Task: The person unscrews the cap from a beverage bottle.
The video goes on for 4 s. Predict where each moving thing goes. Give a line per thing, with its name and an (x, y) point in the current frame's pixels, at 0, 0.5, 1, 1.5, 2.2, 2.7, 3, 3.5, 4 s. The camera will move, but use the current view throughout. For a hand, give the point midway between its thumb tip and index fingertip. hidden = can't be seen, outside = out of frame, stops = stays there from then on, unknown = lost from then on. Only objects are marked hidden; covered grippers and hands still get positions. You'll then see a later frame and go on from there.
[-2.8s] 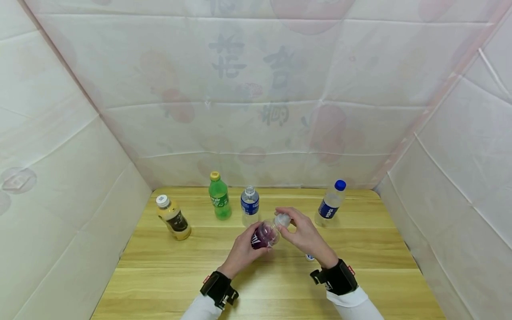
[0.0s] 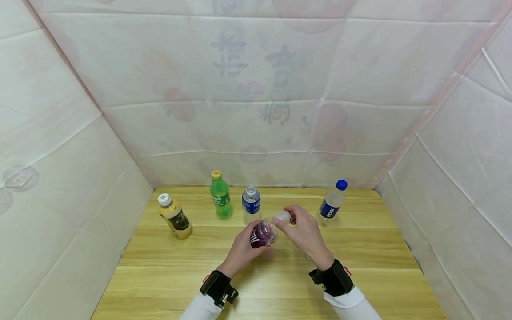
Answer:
translucent white bottle cap: (283, 218) (283, 218) (285, 218) (289, 217) (293, 221) (296, 230) (297, 234) (295, 240) (294, 247)
right hand: (276, 217) (276, 221) (277, 220) (279, 219) (285, 223) (289, 233) (290, 235) (290, 243) (289, 250)

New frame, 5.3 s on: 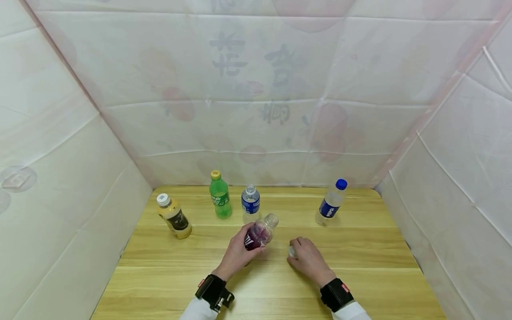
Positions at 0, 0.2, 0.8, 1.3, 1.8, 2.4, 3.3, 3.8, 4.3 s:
clear bottle with purple label: (256, 236) (257, 235) (262, 236) (266, 236) (266, 237) (264, 237) (280, 222) (284, 211) (285, 207)
left hand: (256, 239) (256, 238) (261, 238) (266, 237) (266, 238) (265, 239) (247, 240) stops
right hand: (286, 255) (286, 250) (285, 230) (277, 226) (273, 228) (271, 230) (288, 212) (285, 200) (284, 195)

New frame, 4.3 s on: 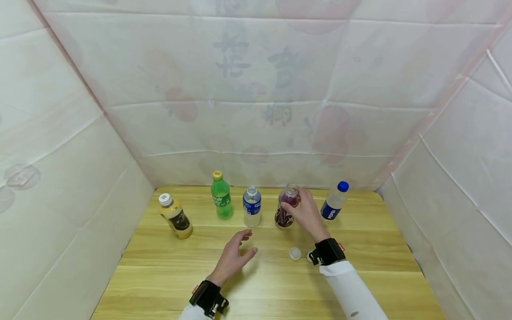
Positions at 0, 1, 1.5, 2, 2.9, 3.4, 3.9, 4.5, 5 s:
clear Pepsi bottle with blue label: (332, 207) (332, 207) (332, 207) (332, 207) (332, 207) (332, 207) (333, 208) (333, 210) (320, 221)
blue Pepsi bottle cap: (343, 187) (343, 187) (343, 187) (343, 187) (343, 187) (343, 186) (346, 187) (357, 190) (349, 200)
right hand: (285, 196) (294, 196) (312, 195) (341, 184) (342, 188) (335, 192) (338, 194) (343, 197) (333, 208)

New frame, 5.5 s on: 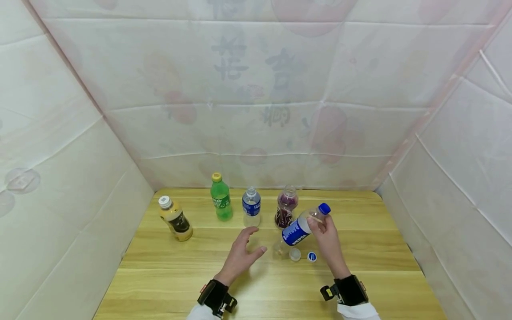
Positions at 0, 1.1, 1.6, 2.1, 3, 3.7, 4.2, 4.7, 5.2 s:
clear Pepsi bottle with blue label: (299, 230) (276, 241) (274, 240) (274, 240) (269, 240) stops
blue Pepsi bottle cap: (324, 209) (300, 219) (298, 218) (297, 219) (291, 218) stops
left hand: (258, 240) (271, 246) (271, 245) (271, 245) (265, 246) stops
right hand: (310, 217) (287, 229) (284, 227) (283, 228) (288, 216) (285, 220) (281, 221) (284, 217) (281, 223)

